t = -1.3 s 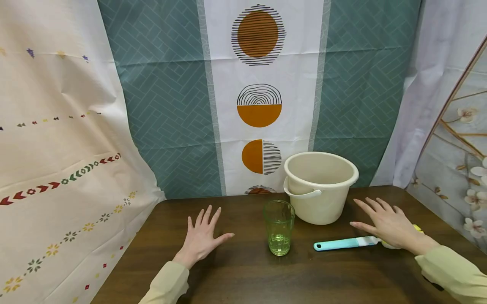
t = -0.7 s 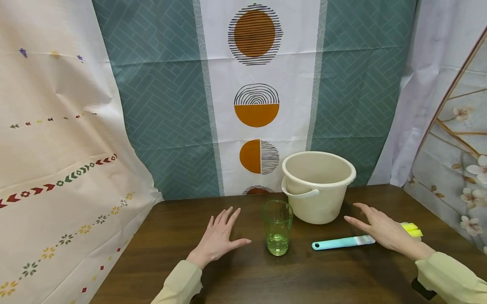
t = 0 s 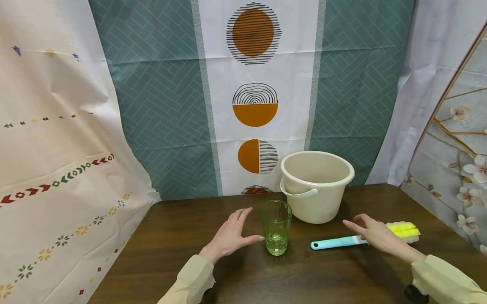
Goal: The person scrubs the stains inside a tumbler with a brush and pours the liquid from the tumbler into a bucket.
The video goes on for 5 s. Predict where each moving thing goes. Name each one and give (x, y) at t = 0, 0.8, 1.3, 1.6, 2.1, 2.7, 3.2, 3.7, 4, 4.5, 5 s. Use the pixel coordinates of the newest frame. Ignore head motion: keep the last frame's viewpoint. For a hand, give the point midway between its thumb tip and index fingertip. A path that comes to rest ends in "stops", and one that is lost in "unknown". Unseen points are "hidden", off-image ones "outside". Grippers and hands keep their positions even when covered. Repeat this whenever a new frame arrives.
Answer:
yellow sponge brush with turquoise handle: (363, 240) (363, 240) (363, 240) (363, 240) (364, 239) (363, 237) (364, 230) (370, 218) (374, 209) (374, 198) (370, 192)
left hand: (254, 222) (262, 219) (265, 220) (266, 220) (270, 222) (271, 222) stops
right hand: (350, 221) (363, 238) (367, 243) (364, 242) (362, 238) (357, 237) (357, 231) (362, 218) (368, 208) (368, 201) (363, 194)

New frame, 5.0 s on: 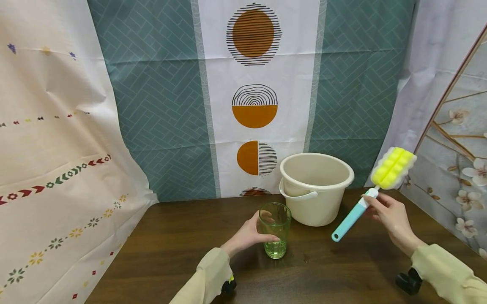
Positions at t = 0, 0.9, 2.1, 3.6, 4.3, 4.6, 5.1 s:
yellow sponge brush with turquoise handle: (371, 195) (351, 187) (339, 185) (322, 196) (324, 192) (323, 186) (320, 185)
right hand: (363, 197) (345, 191) (337, 192) (325, 200) (328, 193) (332, 189) (327, 186)

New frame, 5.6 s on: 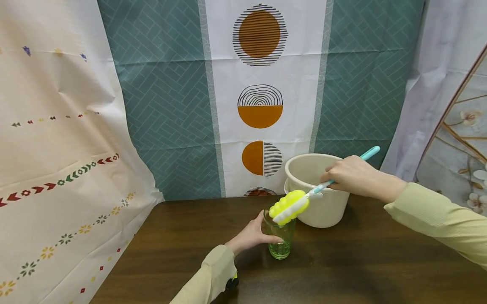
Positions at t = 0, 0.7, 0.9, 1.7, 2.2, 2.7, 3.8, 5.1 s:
yellow sponge brush with turquoise handle: (321, 187) (313, 187) (312, 188) (303, 190) (299, 194) (297, 199) (295, 202) (290, 209)
right hand: (329, 187) (319, 186) (318, 187) (310, 187) (305, 194) (302, 193) (297, 194) (294, 200)

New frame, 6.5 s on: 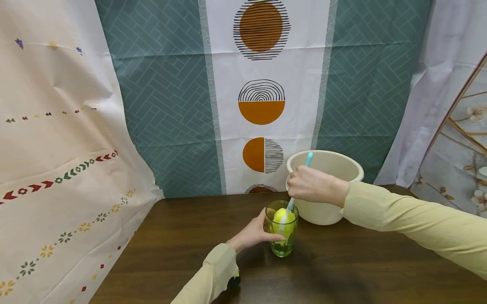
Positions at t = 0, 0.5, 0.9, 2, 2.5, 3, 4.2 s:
yellow sponge brush with turquoise handle: (292, 202) (294, 201) (292, 199) (298, 193) (299, 192) (297, 186) (302, 189)
right hand: (297, 188) (298, 188) (300, 187) (307, 184) (309, 186) (309, 178) (316, 180)

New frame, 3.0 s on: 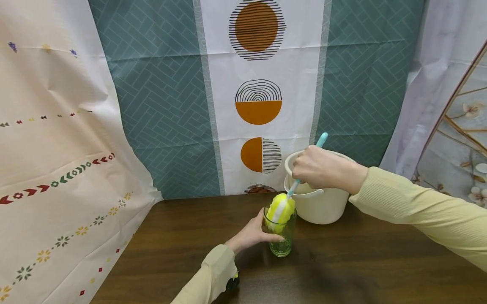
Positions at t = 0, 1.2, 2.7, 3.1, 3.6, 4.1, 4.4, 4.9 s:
right hand: (305, 178) (312, 179) (316, 174) (318, 175) (314, 181) (311, 181) (308, 182) (304, 187)

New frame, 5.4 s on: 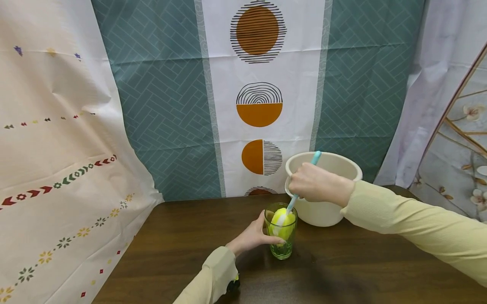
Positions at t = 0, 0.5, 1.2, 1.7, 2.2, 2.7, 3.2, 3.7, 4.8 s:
right hand: (302, 192) (299, 196) (293, 199) (291, 199) (291, 198) (291, 196) (291, 195) (290, 192) (293, 187)

